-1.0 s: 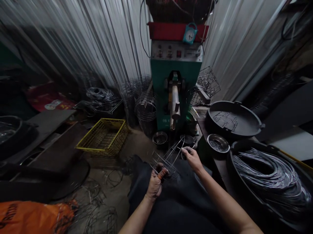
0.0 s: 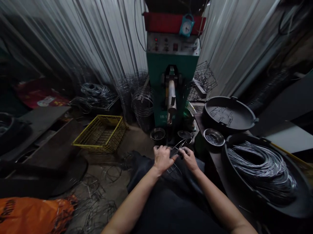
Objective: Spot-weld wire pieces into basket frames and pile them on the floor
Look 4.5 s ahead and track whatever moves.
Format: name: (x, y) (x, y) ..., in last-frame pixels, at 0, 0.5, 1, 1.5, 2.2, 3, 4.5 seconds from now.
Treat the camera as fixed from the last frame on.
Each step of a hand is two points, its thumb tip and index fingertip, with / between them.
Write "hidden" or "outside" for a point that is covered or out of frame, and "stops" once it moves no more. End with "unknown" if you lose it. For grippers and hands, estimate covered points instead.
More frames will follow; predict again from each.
round wire basket frame with handle: (174, 158) (176, 155) (173, 150) (169, 141) (162, 140) (162, 141) (160, 136)
left hand: (179, 156)/(172, 151) (177, 153)/(172, 151) (175, 146)/(171, 145) (173, 134)/(169, 134) (172, 127)/(168, 128) (172, 128)/(168, 128) (158, 143)/(155, 139)
right hand: (180, 149)/(179, 153) (179, 147)/(178, 152) (177, 141)/(176, 146) (175, 130)/(174, 134) (174, 124)/(174, 128) (171, 145)/(170, 146) (169, 150)/(166, 143)

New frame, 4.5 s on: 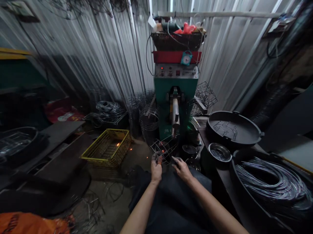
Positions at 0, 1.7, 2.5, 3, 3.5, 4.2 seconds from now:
round wire basket frame with handle: (165, 150) (115, 212) (149, 170) (164, 171) (171, 176) (173, 171)
left hand: (162, 156)/(160, 152) (100, 233)/(102, 232) (133, 169)/(137, 163) (150, 174)/(152, 170) (159, 184)/(161, 185) (160, 176)/(163, 177)
right hand: (173, 164)/(171, 157) (175, 179)/(174, 177) (164, 199)/(164, 181) (173, 189)/(174, 176) (186, 189)/(185, 179) (190, 181)/(188, 173)

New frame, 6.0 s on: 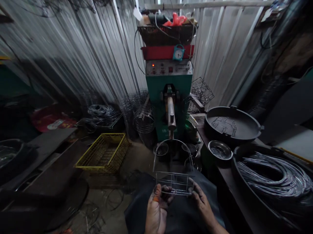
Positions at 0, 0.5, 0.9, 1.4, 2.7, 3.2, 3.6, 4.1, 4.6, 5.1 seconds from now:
left hand: (160, 185)/(164, 187) (160, 185)/(162, 186) (160, 184)/(162, 186) (159, 184)/(161, 186) outside outside outside (112, 204)/(114, 202) (140, 190)/(140, 187) (142, 188)/(142, 185)

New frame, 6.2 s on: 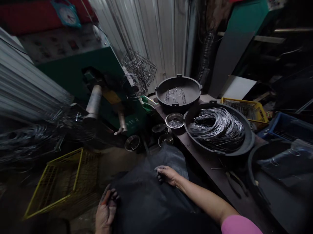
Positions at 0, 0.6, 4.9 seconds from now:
right hand: (158, 170)/(157, 170) (157, 170)/(156, 170) (222, 231)/(223, 180)

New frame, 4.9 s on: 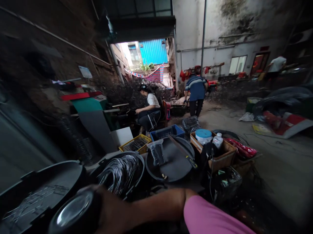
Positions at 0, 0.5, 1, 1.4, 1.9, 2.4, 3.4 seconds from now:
black thermos lid: (76, 211) outside outside hidden hidden hidden hidden

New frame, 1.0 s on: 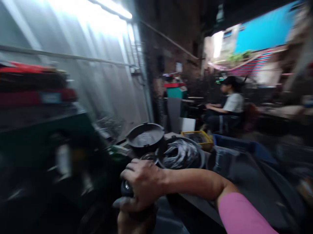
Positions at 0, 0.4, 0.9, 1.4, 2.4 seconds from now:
black thermos bottle: (141, 212) outside outside outside outside
black thermos lid: (128, 187) outside (63, 219) (66, 215) (55, 202)
right hand: (114, 212)/(124, 184) outside (78, 223)/(36, 220) (71, 229)/(50, 208) (67, 206)/(52, 189)

